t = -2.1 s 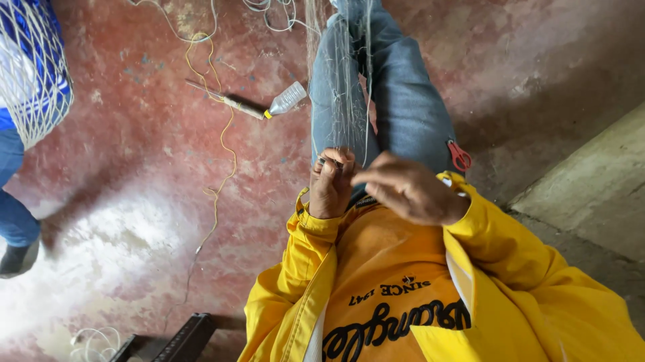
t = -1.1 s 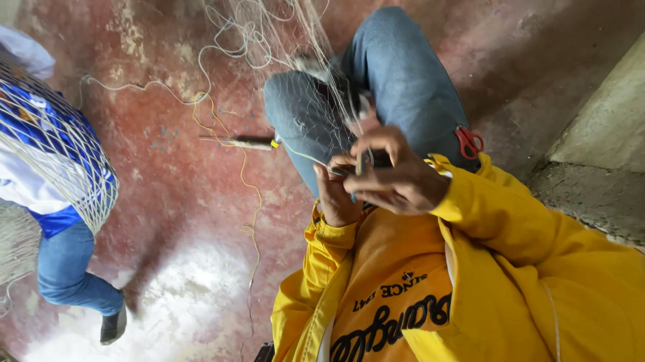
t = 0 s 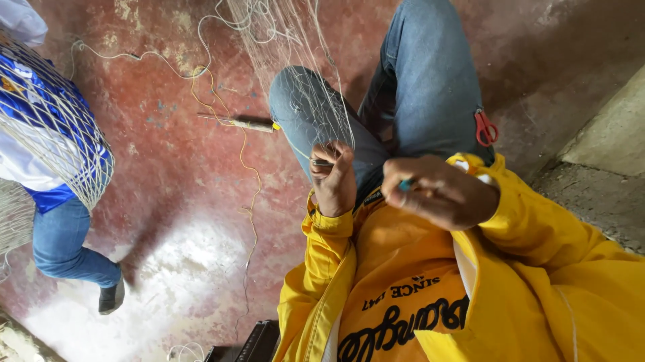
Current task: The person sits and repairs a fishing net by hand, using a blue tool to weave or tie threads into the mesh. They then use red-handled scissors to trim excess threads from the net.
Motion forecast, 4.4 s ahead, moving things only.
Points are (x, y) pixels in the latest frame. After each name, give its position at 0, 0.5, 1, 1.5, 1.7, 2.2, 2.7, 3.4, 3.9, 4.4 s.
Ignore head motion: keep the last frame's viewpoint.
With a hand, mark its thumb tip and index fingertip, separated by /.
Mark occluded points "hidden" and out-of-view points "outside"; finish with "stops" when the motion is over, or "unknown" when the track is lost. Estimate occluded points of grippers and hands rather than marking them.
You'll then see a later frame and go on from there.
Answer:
translucent fishing net with white edge cord: (302, 70) (311, 66) (311, 73) (312, 71) (310, 68) (306, 67) (312, 67) (303, 71) (297, 70) (285, 77)
blue netting needle: (407, 185) (361, 162) (357, 154) (362, 150) (360, 150) (356, 151) (351, 151) (409, 171) (394, 226) (435, 262)
left hand: (352, 153)/(335, 165) (327, 152)/(331, 172) (333, 152)/(336, 170) (334, 151)/(336, 169) (335, 151)/(338, 167) (329, 146)/(334, 165) (346, 148)/(349, 165) (327, 148)/(333, 159) (339, 143)/(326, 168) (286, 168)/(292, 174)
right hand: (388, 192)/(389, 203) (380, 161)/(362, 156) (362, 151)/(351, 148) (367, 146)/(355, 140) (362, 153)/(350, 142) (383, 159)/(370, 158) (355, 152)/(344, 146) (395, 180)/(392, 173) (368, 229)/(368, 236) (426, 282)/(402, 289)

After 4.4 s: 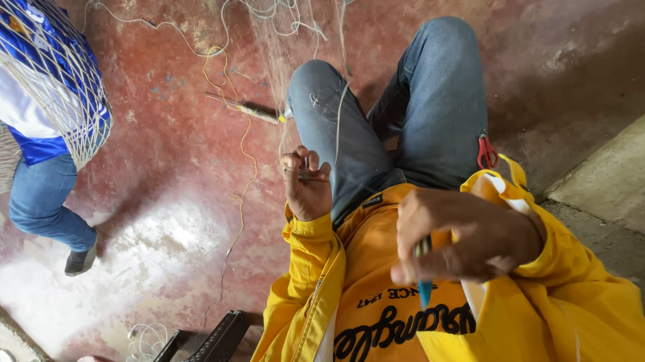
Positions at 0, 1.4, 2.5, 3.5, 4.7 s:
translucent fishing net with white edge cord: (307, 70) (290, 100) (299, 102) (302, 100) outside
blue netting needle: (424, 269) (475, 159) stops
red-handled scissors: (486, 152) (470, 151) (350, 166) (358, 166) outside
left hand: (292, 159)/(297, 166) (306, 173)/(305, 174) (323, 180)/(331, 176) (329, 172)/(341, 165) (302, 84)/(295, 65)
right hand: (426, 279)/(402, 284) (472, 158)/(483, 127) (373, 162)/(356, 149) (372, 165)/(363, 144) outside

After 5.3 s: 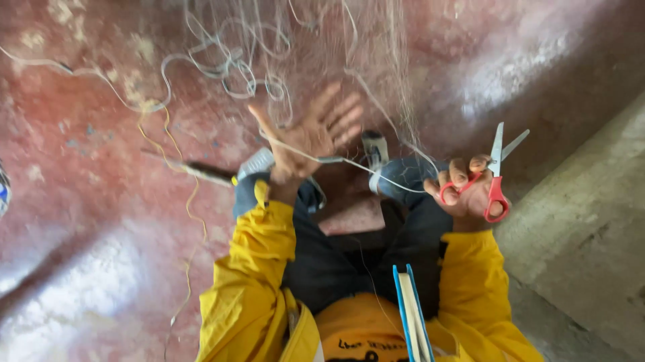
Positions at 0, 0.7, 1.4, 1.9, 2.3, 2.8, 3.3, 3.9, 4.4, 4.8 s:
translucent fishing net with white edge cord: (328, 65) (330, 50) (314, 12) outside (316, 12) (310, 14) (315, 17) (306, 13) (316, 18) (315, 12)
red-handled scissors: (491, 176) (428, 172) (411, 40) (501, 19) (534, 37) (505, 37) (466, 63) (454, 65) (450, 57) (445, 65)
left hand: (254, 103)/(335, 78) (294, 89)/(364, 90) (339, 81)/(368, 86) (273, 48)/(280, 45) (314, 87)/(318, 84) (285, 52)/(295, 57) (295, 57)/(304, 47) (287, 56)/(292, 47) (305, 63)/(305, 60) (319, 70)/(310, 68)
right hand: (505, 214)/(482, 165) (449, 202)/(411, 174) (440, 52)/(398, 35) (534, 43)/(489, 12) (560, 60)/(524, 25) (528, 60)/(493, 32) (488, 84)/(448, 68) (474, 84)/(434, 69) (467, 79)/(433, 59) (459, 94)/(431, 64)

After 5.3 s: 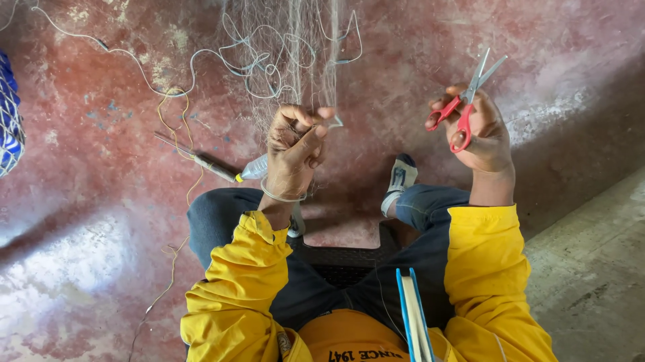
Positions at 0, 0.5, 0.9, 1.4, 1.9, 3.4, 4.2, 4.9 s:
translucent fishing net with white edge cord: (297, 58) (299, 61) (317, 63) (323, 65) (325, 64) (264, 87) (216, 96) (230, 93)
red-handled scissors: (465, 101) (389, 125) (372, 132) (373, 129) (373, 131) (381, 216) (359, 224) (336, 212)
left hand: (323, 128)/(306, 124) (328, 128)/(311, 124) (352, 136)/(333, 130) (368, 136)/(353, 135) (366, 135)/(356, 139) (277, 135)/(286, 136) (257, 163)/(259, 156) (263, 165)/(273, 158)
right hand: (456, 142)/(457, 90) (384, 130)/(387, 105) (368, 132)/(368, 111) (369, 130)/(375, 110) (371, 132)/(373, 113) (360, 252)/(369, 196) (343, 261)/(350, 199) (336, 257)/(324, 195)

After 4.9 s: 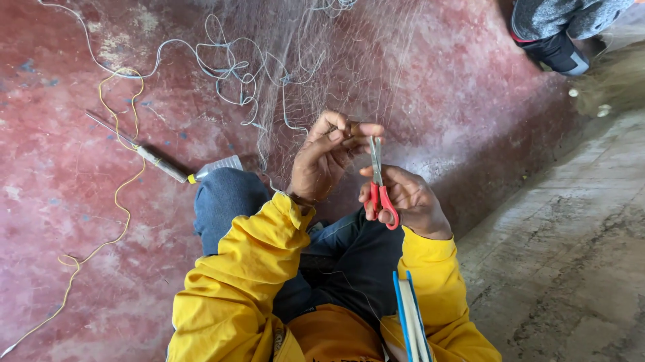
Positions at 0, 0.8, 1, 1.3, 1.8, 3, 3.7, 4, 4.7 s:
translucent fishing net with white edge cord: (328, 65) (328, 67) (325, 66) (322, 66) (324, 67) (350, 81) (356, 84) (349, 78) (341, 79)
red-handled scissors: (379, 185) (380, 177) (379, 171) (378, 168) (377, 166) (433, 204) (419, 200) (411, 193) (417, 188)
left hand: (337, 132)/(343, 129) (335, 130)/(343, 129) (339, 131)/(345, 127) (340, 131)/(345, 127) (338, 129)/(345, 128) (339, 130)/(351, 130) (356, 149)/(364, 138) (346, 137)/(351, 125) (351, 146)/(359, 132)
right hand: (379, 222)/(365, 172) (382, 215)/(364, 166) (382, 209)/(364, 160) (383, 205)/(365, 156) (373, 202)/(363, 158) (421, 233)/(422, 191) (404, 224)/(409, 187) (396, 215)/(402, 181) (396, 208)/(409, 175)

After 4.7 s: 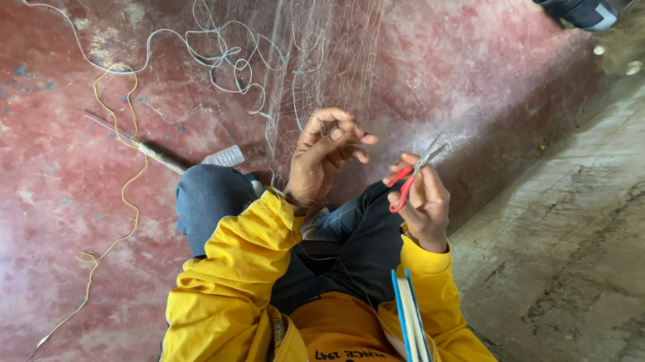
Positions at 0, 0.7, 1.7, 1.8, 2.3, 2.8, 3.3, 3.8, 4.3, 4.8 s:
translucent fishing net with white edge cord: (321, 60) (323, 63) (341, 74) (338, 75) (335, 77) (326, 70) (329, 71) (316, 71) (331, 74) (341, 81)
red-handled scissors: (413, 173) (399, 172) (393, 164) (393, 165) (393, 162) (387, 170) (382, 173) (384, 175) (389, 175) (391, 168)
left hand: (337, 134)/(346, 117) (342, 136)/(352, 121) (368, 157)/(379, 139) (367, 155)/(379, 140) (368, 155)/(378, 139) (349, 140)/(353, 125) (364, 146)/(365, 131) (354, 141)/(352, 127) (366, 152)/(362, 125) (371, 157)/(375, 136)
right hand: (391, 196)/(405, 159) (382, 179)/(404, 151) (400, 164)/(401, 146) (401, 163)/(401, 147) (399, 164)/(399, 148) (380, 172)/(394, 151) (381, 174)/(390, 156) (376, 181)/(391, 160) (379, 183)/(396, 162) (392, 170)/(402, 154)

